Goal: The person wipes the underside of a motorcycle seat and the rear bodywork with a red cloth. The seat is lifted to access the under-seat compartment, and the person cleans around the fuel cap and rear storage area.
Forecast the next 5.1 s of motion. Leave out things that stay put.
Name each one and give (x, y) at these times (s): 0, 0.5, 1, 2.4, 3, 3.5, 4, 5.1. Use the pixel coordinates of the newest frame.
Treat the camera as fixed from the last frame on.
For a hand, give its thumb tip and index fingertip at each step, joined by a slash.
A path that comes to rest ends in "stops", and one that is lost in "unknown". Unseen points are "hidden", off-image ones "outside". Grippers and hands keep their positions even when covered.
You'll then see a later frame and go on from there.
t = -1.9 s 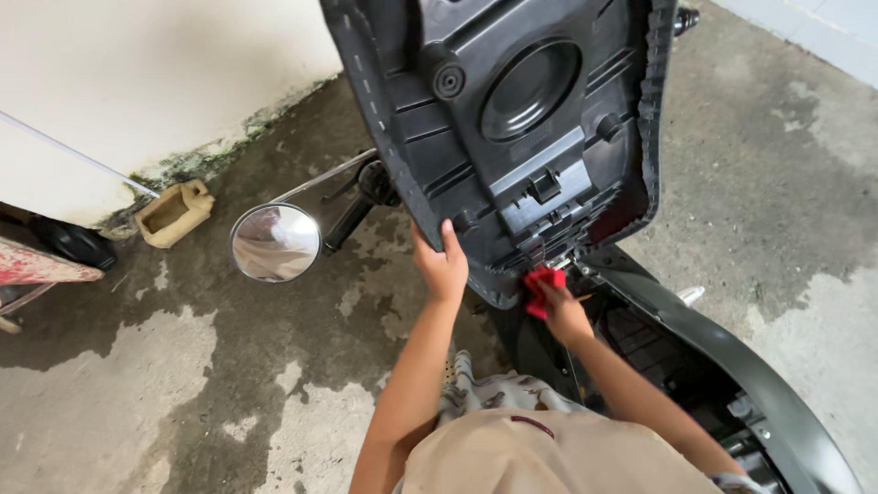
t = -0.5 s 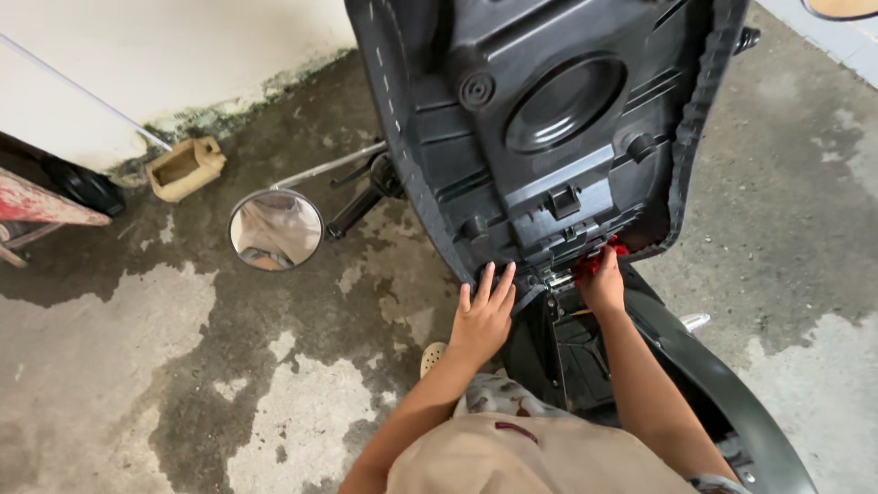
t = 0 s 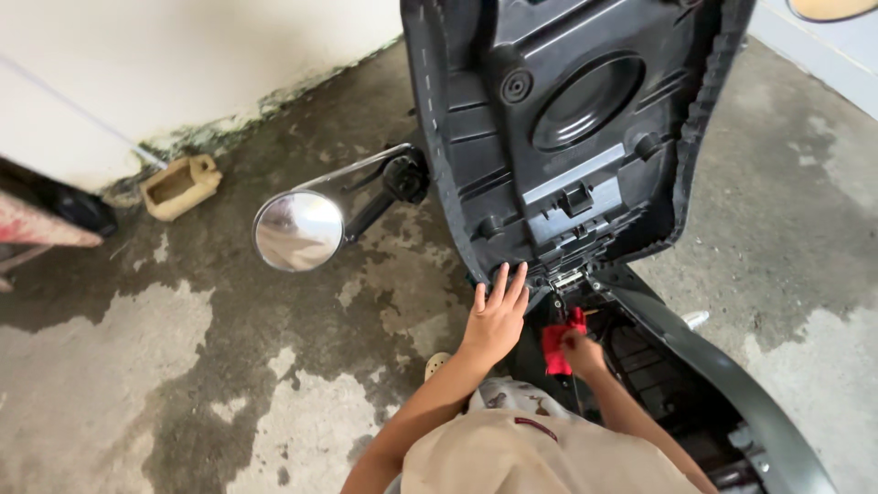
red cloth: (560, 343) (572, 313) (571, 323) (662, 152) (652, 163) (608, 175) (569, 215) (571, 232)
left hand: (517, 311)/(522, 287) (505, 295)/(517, 269) (504, 288)/(514, 258) (559, 257)/(564, 218) (558, 258)/(559, 219) (558, 254)/(551, 217) (554, 241)/(561, 211) (553, 239)/(565, 216)
right hand: (557, 336)/(560, 328) (579, 311)/(586, 308) (595, 327)/(597, 321) (661, 163)/(672, 147) (647, 176)/(653, 160) (590, 190)/(596, 166) (554, 237)/(560, 216) (631, 341)/(609, 328)

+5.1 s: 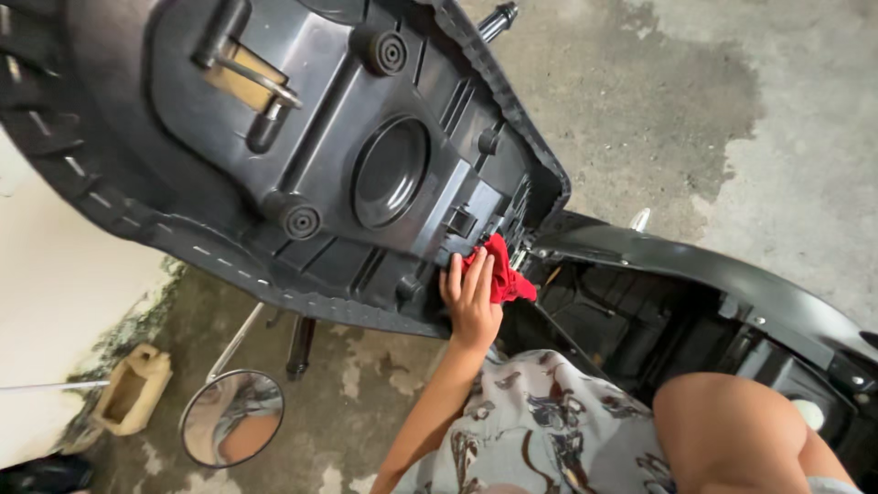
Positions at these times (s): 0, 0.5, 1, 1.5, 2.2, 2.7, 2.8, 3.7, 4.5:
red cloth: (502, 272) (504, 279) (507, 247) (488, 226) (524, 195) (531, 207) (531, 216) (516, 277) (506, 277)
left hand: (491, 286)/(489, 261) (489, 289)/(487, 263) (503, 293)/(482, 263) (497, 295)/(471, 264) (501, 290)/(478, 260) (500, 284)/(483, 256) (500, 282)/(483, 256) (506, 285)/(494, 259) (504, 287)/(494, 263)
right hand: (604, 452)/(579, 432) (570, 397)/(543, 383) (524, 258)/(528, 243) (494, 250)/(487, 223) (540, 204)/(533, 180) (546, 216)/(538, 203) (541, 224)/(536, 212) (509, 291)/(509, 286) (509, 288)/(505, 282)

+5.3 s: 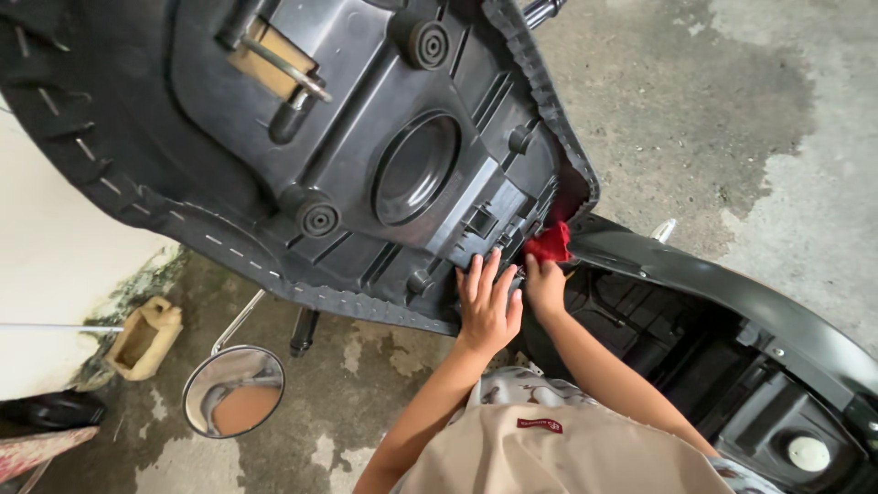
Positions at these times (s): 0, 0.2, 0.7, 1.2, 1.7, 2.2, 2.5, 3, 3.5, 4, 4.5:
red cloth: (550, 243) (549, 234) (537, 257) (556, 264) (545, 258) (579, 250) (539, 257) (541, 269) (550, 219) (563, 266) (502, 258)
left hand: (517, 291)/(512, 267) (518, 292)/(512, 267) (518, 297)/(513, 272) (517, 301)/(510, 274) (518, 304)/(510, 278) (513, 305)/(509, 278) (489, 318)/(488, 280) (492, 328)/(487, 289) (484, 360)/(471, 319) (474, 364)/(457, 323) (467, 347)/(443, 310)
right hand: (531, 255)/(535, 268) (535, 254)/(531, 244) (523, 280)/(521, 261) (550, 277)/(550, 266) (556, 246)/(545, 238) (599, 248)/(589, 228) (531, 261)/(524, 255) (538, 285)/(528, 269) (529, 230)/(528, 218) (548, 277)/(553, 254) (498, 289)/(498, 253)

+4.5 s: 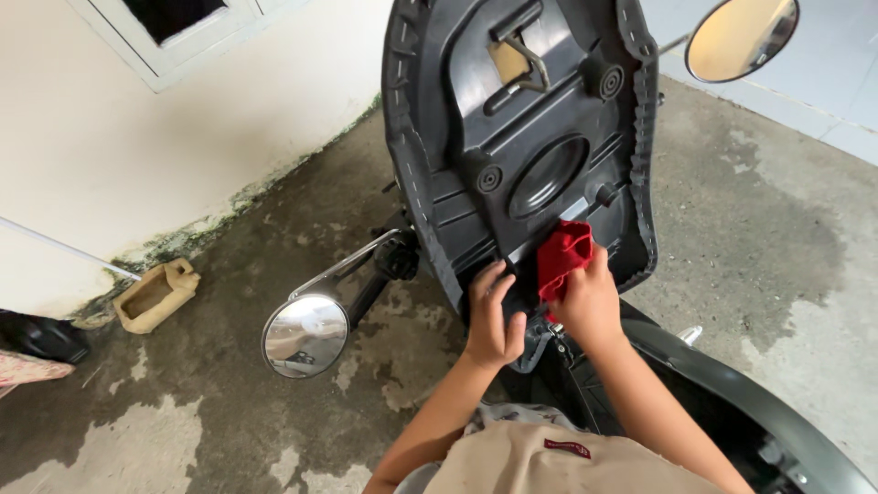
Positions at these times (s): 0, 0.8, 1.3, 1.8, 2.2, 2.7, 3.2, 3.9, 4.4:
red cloth: (562, 257) (677, 225) (551, 243) (556, 238) (584, 207) (579, 225) (525, 263) (519, 255) (471, 257)
left hand: (523, 313)/(510, 276) (521, 314)/(510, 282) (521, 319)/(501, 281) (519, 317)/(501, 280) (520, 321)/(503, 283) (519, 321)/(502, 284) (513, 325)/(497, 285) (508, 325)/(488, 284) (513, 342)/(472, 296)
right hand: (550, 285)/(561, 250) (666, 222)/(693, 198) (559, 271)/(553, 242) (536, 267)/(542, 240) (563, 217)/(584, 185) (568, 235)/(577, 208) (513, 294)/(506, 269) (504, 281)/(500, 258) (475, 278)/(465, 248)

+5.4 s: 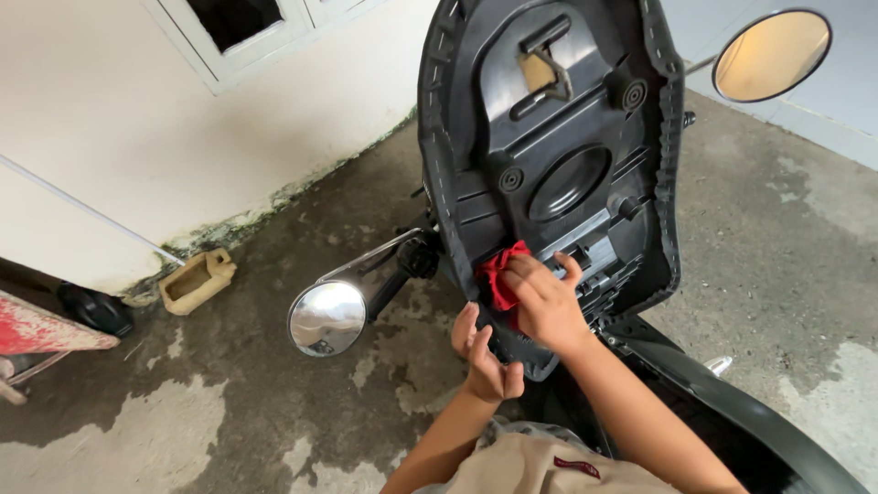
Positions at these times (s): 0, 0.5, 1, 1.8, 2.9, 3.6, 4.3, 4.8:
red cloth: (502, 274) (658, 222) (582, 301) (806, 36) (705, 102) (823, 176) (704, 222) (710, 197)
left hand: (515, 364)/(484, 325) (521, 348)/(500, 307) (573, 339)/(570, 298) (658, 184)/(640, 138) (624, 189)/(615, 151) (615, 196)/(612, 162) (620, 195)/(620, 163) (619, 201)/(617, 170)
right hand: (525, 294)/(505, 273) (677, 225)/(695, 199) (590, 311)/(594, 289) (805, 27)/(854, 5) (728, 106)/(721, 65) (786, 208)/(822, 188) (685, 246)/(685, 221) (693, 219)/(707, 186)

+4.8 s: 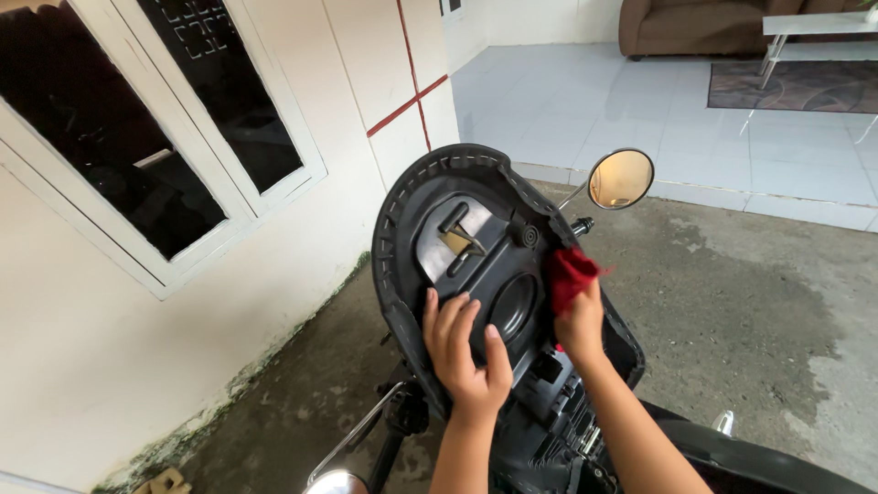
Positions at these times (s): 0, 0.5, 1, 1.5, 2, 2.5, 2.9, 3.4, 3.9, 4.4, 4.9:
red cloth: (571, 277) (558, 278) (593, 284) (557, 303) (554, 285) (582, 308) (568, 328) (587, 290) (577, 318) (604, 356) (589, 332)
left hand: (485, 324)/(471, 304) (485, 326)/(469, 304) (482, 328)/(468, 307) (481, 328)/(467, 308) (480, 330)/(466, 311) (485, 335)/(471, 315) (477, 335)/(465, 316) (525, 373)/(510, 350) (553, 423)/(554, 401) (552, 437)/(558, 399) (555, 440)/(560, 410)
right hand: (568, 297)/(564, 270) (564, 287)/(562, 266) (594, 303)/(586, 278) (559, 316)/(550, 292) (564, 291)/(557, 277) (583, 301)/(575, 282) (570, 326)/(552, 311) (585, 317)/(578, 294) (572, 336)/(569, 311) (594, 359)/(592, 345) (582, 345)/(581, 328)

